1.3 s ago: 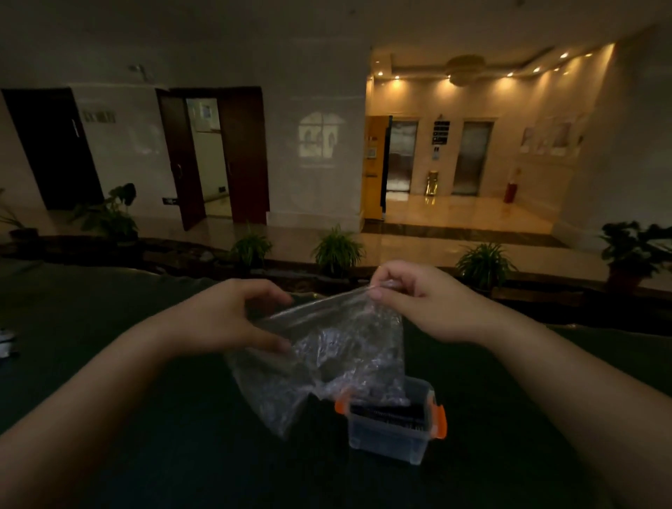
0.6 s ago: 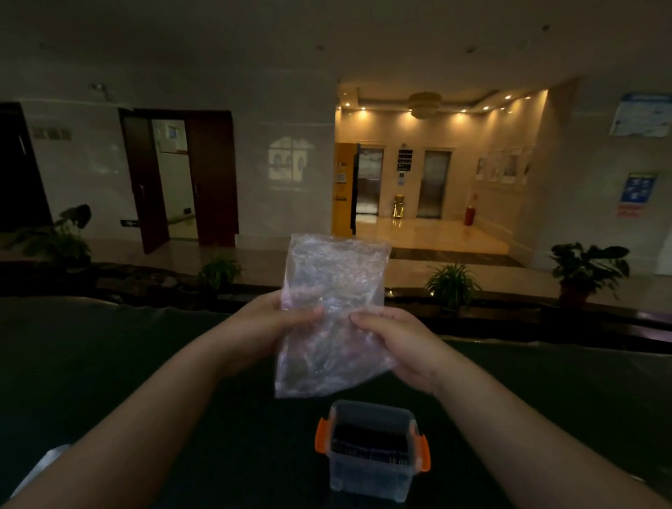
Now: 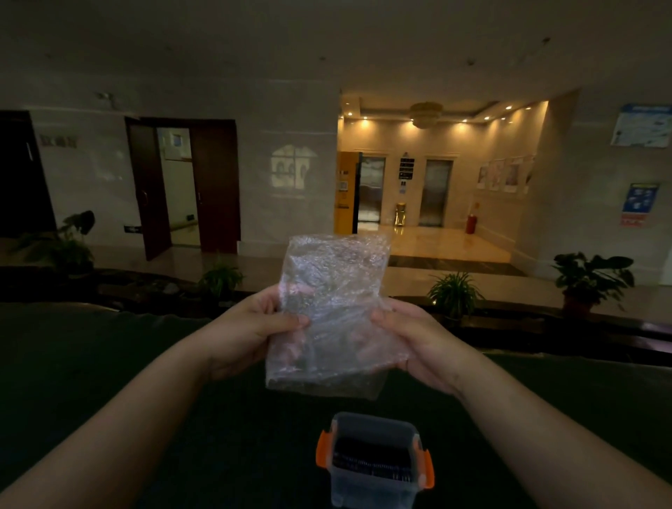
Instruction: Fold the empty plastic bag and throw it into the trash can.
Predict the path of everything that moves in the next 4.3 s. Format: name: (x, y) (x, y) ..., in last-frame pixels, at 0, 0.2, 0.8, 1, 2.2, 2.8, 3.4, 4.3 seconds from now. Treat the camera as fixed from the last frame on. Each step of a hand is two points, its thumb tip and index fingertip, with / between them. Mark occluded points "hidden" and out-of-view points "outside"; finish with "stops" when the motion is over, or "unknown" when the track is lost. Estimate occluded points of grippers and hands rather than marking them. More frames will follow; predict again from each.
clear plastic bag: (334, 315) (333, 309) (338, 380) (338, 345) (347, 313) (493, 463) outside hidden
left hand: (306, 320)/(316, 289) (298, 315)/(310, 285) (340, 365)/(348, 345) (343, 334)/(345, 317) (324, 323)/(326, 287) (483, 466)/(484, 460) outside outside
right hand: (363, 305)/(348, 304) (372, 310)/(356, 306) (345, 343)/(333, 304) (355, 281)/(355, 268) (357, 309)/(349, 293) (526, 476)/(515, 462) outside outside

